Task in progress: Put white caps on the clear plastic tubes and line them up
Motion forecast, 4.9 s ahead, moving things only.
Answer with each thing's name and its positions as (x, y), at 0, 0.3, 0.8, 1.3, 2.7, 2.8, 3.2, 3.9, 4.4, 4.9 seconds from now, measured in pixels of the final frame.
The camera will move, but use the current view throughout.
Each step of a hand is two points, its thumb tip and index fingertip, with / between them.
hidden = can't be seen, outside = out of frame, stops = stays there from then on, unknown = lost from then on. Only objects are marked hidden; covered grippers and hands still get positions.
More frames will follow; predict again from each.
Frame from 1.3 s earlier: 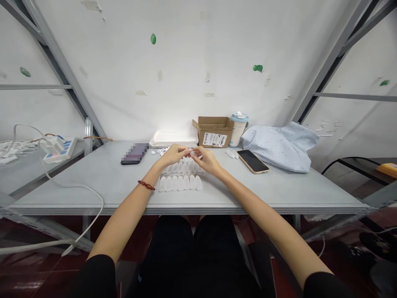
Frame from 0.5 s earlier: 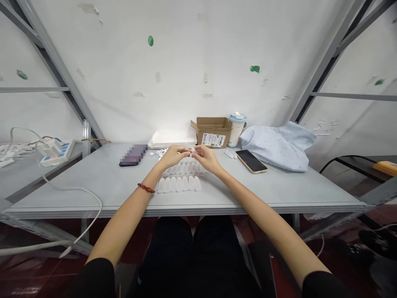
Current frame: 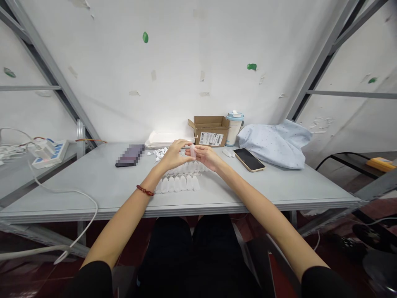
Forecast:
clear plastic tube: (193, 152) (193, 154) (201, 172) (203, 180) stops
clear plastic tube: (226, 153) (226, 153) (226, 153) (226, 153) hidden hidden (226, 150) (210, 149) (198, 153) (196, 154)
left hand: (195, 158)/(194, 145) (196, 161)/(194, 148) (204, 182)/(201, 169) (205, 190)/(199, 178) (177, 157)/(184, 156) (176, 157)/(184, 157) (177, 156)/(182, 157) (181, 146)/(177, 144) (191, 150)/(189, 149) (191, 150)/(190, 149)
right hand: (192, 148)/(190, 148) (193, 149)/(190, 151) (201, 168)/(206, 174) (204, 180)/(206, 183) (225, 150)/(219, 148) (227, 150)/(221, 147) (231, 151)/(224, 149) (214, 151)/(207, 145) (193, 155)/(192, 152) (193, 156)/(191, 150)

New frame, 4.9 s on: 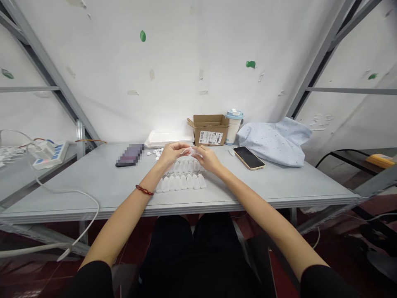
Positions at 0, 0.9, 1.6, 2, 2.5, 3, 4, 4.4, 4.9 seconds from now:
clear plastic tube: (196, 153) (194, 151) (194, 150) (196, 153) (202, 160) (207, 178) stops
left hand: (191, 149)/(189, 148) (193, 149)/(190, 149) (192, 149)/(191, 150) (197, 154)/(197, 146) (204, 165)/(203, 152) (210, 189)/(210, 177) (212, 189)/(208, 178) (207, 173)/(204, 170) (184, 153)/(189, 150)
right hand: (193, 155)/(190, 149) (193, 153)/(190, 148) (193, 151)/(191, 147) (195, 146)/(193, 149) (200, 154)/(200, 157) (209, 174)/(211, 180) (209, 175)/(210, 178) (209, 170)/(212, 175) (227, 150)/(222, 144)

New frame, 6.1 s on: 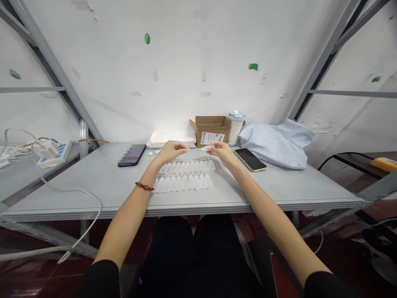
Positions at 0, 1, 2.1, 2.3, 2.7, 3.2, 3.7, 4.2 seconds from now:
clear plastic tube: (207, 148) (198, 154) (195, 156) (197, 154) (201, 152) (200, 152) (197, 154) (195, 158)
small white cap: hidden hidden hidden hidden hidden (171, 153) (185, 154) (189, 156)
left hand: (188, 151)/(188, 151) (194, 153)/(193, 151) (193, 155)/(193, 156) (184, 151)/(185, 153) (169, 157)/(169, 157) (172, 158)/(172, 158) (188, 156)/(187, 156) (193, 156)/(192, 159)
right hand: (207, 148)/(211, 145) (196, 158)/(197, 151) (193, 159)/(192, 154) (194, 157)/(194, 152) (198, 152)/(200, 150) (196, 154)/(199, 151) (196, 156)/(197, 153) (195, 158)/(194, 157)

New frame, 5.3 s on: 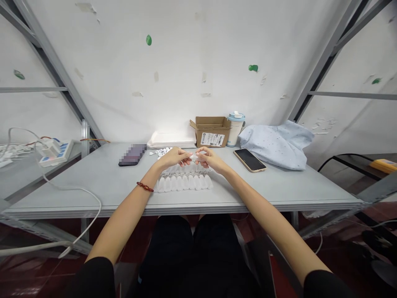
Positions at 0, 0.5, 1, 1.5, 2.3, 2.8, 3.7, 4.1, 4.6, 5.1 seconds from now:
clear plastic tube: (197, 157) (197, 156) (197, 154) (197, 154) (196, 153) (196, 153) (200, 150) (211, 145) (211, 151) (214, 149)
small white cap: (192, 157) (192, 156) (190, 154) (191, 154) (190, 153) (190, 153) (195, 149) (206, 143) (207, 150) (210, 149)
left hand: (195, 155)/(191, 162) (195, 158)/(193, 158) (194, 151)/(192, 160) (195, 154)/(192, 160) (194, 150)/(190, 160) (194, 150)/(190, 160) (190, 150)/(187, 157) (163, 155)/(161, 156) (161, 161)/(159, 160) unknown
right hand: (196, 153)/(198, 154) (196, 153)/(199, 154) (197, 152)/(196, 151) (198, 150)/(198, 154) (196, 153)/(195, 152) (196, 153)/(195, 153) (201, 147)/(203, 153) (215, 147)/(212, 143) (215, 152)/(213, 148) (215, 150)/(215, 146)

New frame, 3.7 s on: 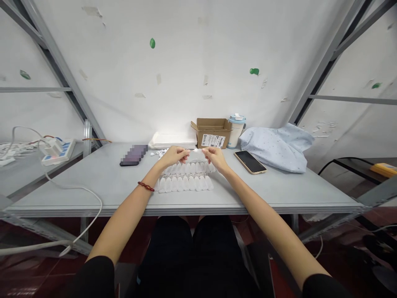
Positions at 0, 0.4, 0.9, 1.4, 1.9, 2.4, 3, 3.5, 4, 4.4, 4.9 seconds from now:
clear plastic tube: (200, 151) (211, 146) (212, 152) (214, 150) (215, 151) (215, 151) hidden hidden hidden hidden hidden
clear plastic tube: (212, 168) (212, 168) (212, 168) (212, 168) (211, 166) (213, 166) (203, 155) (199, 158) stops
small white cap: (196, 150) (207, 145) (207, 152) (211, 150) (211, 150) (211, 150) (211, 150) (211, 150) (211, 150) hidden hidden
small white cap: hidden hidden hidden hidden (177, 150) (179, 151) (187, 155) (192, 155) stops
left hand: (191, 151)/(187, 158) (164, 155)/(162, 156) (161, 162)/(160, 161) unknown
right hand: (202, 149)/(203, 154) (215, 148)/(212, 144) (216, 153)/(214, 149) (216, 152)/(216, 148) (210, 163)/(214, 164) (212, 164)/(219, 168) (201, 155)/(202, 158) (199, 158)/(198, 161) (198, 158)/(197, 161) (197, 156)/(199, 156) (197, 156)/(198, 157)

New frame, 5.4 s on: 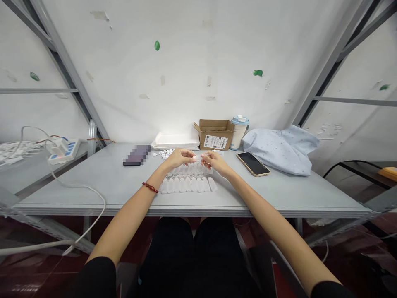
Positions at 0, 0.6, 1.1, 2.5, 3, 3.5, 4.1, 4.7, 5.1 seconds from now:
left hand: (198, 160)/(195, 159) (199, 157)/(196, 165) (199, 159)/(196, 160) (198, 153)/(196, 161) (199, 158)/(194, 163) (198, 152)/(196, 161) (198, 152)/(194, 162) (199, 157)/(197, 162) (198, 152)/(195, 162)

